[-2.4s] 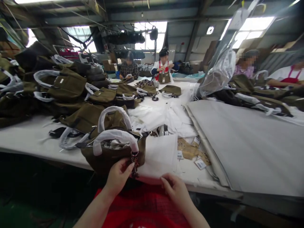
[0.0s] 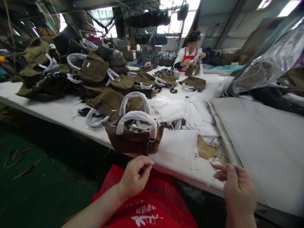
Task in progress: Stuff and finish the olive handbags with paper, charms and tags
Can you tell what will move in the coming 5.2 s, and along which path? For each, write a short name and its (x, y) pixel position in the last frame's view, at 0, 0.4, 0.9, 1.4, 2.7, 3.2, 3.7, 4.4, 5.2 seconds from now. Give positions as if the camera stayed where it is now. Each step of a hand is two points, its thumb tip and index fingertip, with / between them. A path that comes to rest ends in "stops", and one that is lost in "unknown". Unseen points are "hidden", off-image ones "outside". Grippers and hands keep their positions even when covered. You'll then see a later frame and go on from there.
leopard-print bear charm: (150, 148) (150, 148) (150, 148) (150, 148) (153, 155) (156, 152) (151, 154) stops
thin white tag string: (192, 179) (164, 184) hidden hidden (150, 153) (158, 152) (158, 150) (157, 152) (155, 151)
left hand: (149, 168)/(153, 166) (165, 188)/(165, 195) (153, 169)/(153, 180) (153, 188)/(150, 193) (150, 150)/(151, 148) (153, 149)/(152, 145) (151, 151)/(152, 145) stops

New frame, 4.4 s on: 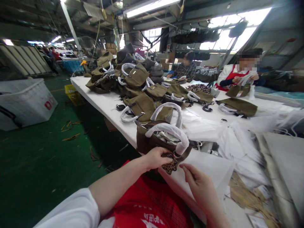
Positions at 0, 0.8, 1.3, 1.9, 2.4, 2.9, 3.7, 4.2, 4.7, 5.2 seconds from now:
leopard-print bear charm: (170, 164) (170, 164) (176, 167) (184, 169) (185, 170) (171, 163) (176, 163) (173, 162) stops
thin white tag string: (180, 165) (179, 163) (178, 159) (182, 158) (180, 159) (173, 158) (178, 157) (175, 157) stops
left hand: (174, 161)/(177, 158) (174, 161)/(176, 157) (171, 159)/(172, 157) (174, 161)/(171, 157) (174, 164)/(175, 161) (171, 155)/(170, 160) (177, 162)/(175, 158) (173, 155)/(174, 158) stops
right hand: (184, 169)/(178, 168) (183, 167)/(178, 166) (180, 162)/(176, 159) (185, 160)/(180, 162) (184, 159)/(180, 164) (176, 164)/(173, 161) (179, 164)/(178, 170) (179, 164)/(177, 168) (178, 165)/(177, 170) (176, 162)/(174, 167)

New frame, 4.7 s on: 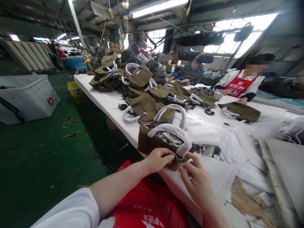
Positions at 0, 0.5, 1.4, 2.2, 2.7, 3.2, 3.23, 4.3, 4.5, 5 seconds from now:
leopard-print bear charm: (175, 164) (174, 164) (172, 163) (174, 170) (173, 169) (179, 167) (179, 167) (186, 172) (187, 172) (183, 173)
thin white tag string: (178, 161) (176, 160) (174, 155) (177, 159) (175, 156) (182, 159) (181, 159) (193, 161) (193, 160) (190, 155)
left hand: (175, 157)/(175, 160) (177, 157)/(177, 158) (168, 146)/(167, 149) (174, 161)/(178, 161) (173, 162)/(177, 157) (177, 162)/(180, 160) (177, 161)/(180, 161) (192, 159)/(190, 163) (191, 160)/(189, 164) (188, 157)/(187, 161)
right hand: (181, 167)/(179, 172) (179, 164)/(177, 169) (179, 161)/(181, 157) (177, 162)/(177, 163) (178, 159)/(178, 162) (184, 159)/(183, 163) (184, 159)/(183, 163) (197, 161)/(190, 165) (196, 160)/(189, 165) (192, 157)/(187, 162)

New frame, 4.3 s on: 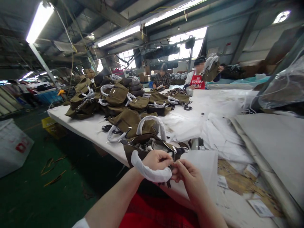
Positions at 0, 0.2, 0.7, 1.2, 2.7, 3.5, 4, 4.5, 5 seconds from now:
leopard-print bear charm: (170, 177) (171, 177) (168, 180) (166, 174) (161, 174) (161, 174) (161, 174) (162, 173) (163, 172)
white tissue sheet: (203, 166) (203, 166) (203, 166) (203, 166) (189, 182) (175, 221) (164, 209) (157, 201) (142, 202)
grey tape dispenser: (196, 145) (196, 145) (196, 145) (196, 145) (196, 145) (191, 164) (189, 162) stops
left hand: (172, 162)/(173, 166) (172, 162)/(173, 167) (170, 160)/(170, 165) (159, 172)/(161, 170) (183, 225)/(181, 206) (148, 220)/(159, 221) (141, 200)/(148, 197) (143, 194)/(151, 191) (140, 187)/(144, 174)
right hand: (177, 162)/(174, 167) (176, 161)/(173, 168) (171, 159)/(171, 166) (169, 169)/(171, 167) unknown

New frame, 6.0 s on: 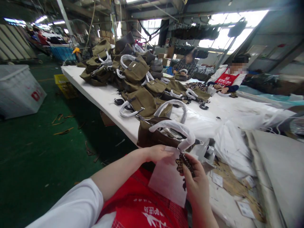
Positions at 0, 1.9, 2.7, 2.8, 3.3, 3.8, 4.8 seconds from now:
leopard-print bear charm: (183, 167) (178, 169) (167, 169) (165, 169) hidden hidden hidden
white tissue sheet: (169, 179) (168, 178) (168, 173) (165, 173) (163, 169) (172, 162) (163, 167)
left hand: (175, 154)/(178, 156) (185, 157)/(184, 155) (179, 158)/(181, 158) (178, 158)/(180, 156) (175, 154)/(175, 156) (172, 151)/(171, 152) (169, 150)/(167, 154)
right hand: (184, 164)/(185, 157) (183, 170)/(187, 158) (179, 158)/(174, 159) (181, 158)/(175, 157) (174, 152)/(179, 161) (173, 151)/(175, 159) (179, 153)/(179, 164)

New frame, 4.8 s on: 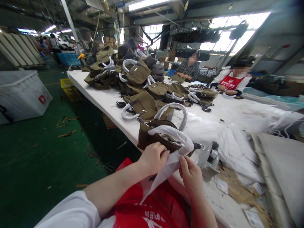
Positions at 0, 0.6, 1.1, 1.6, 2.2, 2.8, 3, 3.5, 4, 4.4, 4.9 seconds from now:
white tissue sheet: (164, 171) (165, 174) (165, 174) (165, 173) (165, 172) (163, 170) (163, 170) (162, 173) (164, 167) (168, 160) (167, 161)
left hand: (170, 154)/(169, 158) (178, 163)/(172, 168) (177, 160)/(172, 167) (178, 161)/(171, 167) (177, 161)/(170, 166) (176, 161)/(169, 166) (176, 160)/(168, 166) (176, 160)/(176, 165) (164, 170)/(163, 166) (159, 174)/(164, 159) (155, 176)/(162, 161)
right hand: (180, 157)/(181, 169) (179, 157)/(178, 167) (224, 169)/(222, 173) (217, 172)/(216, 175) (213, 175)/(212, 179) (182, 160)/(184, 168) (178, 157)/(181, 166) (181, 160)/(180, 171) (165, 166)/(166, 170) (163, 163)/(164, 170) (167, 164)/(162, 164)

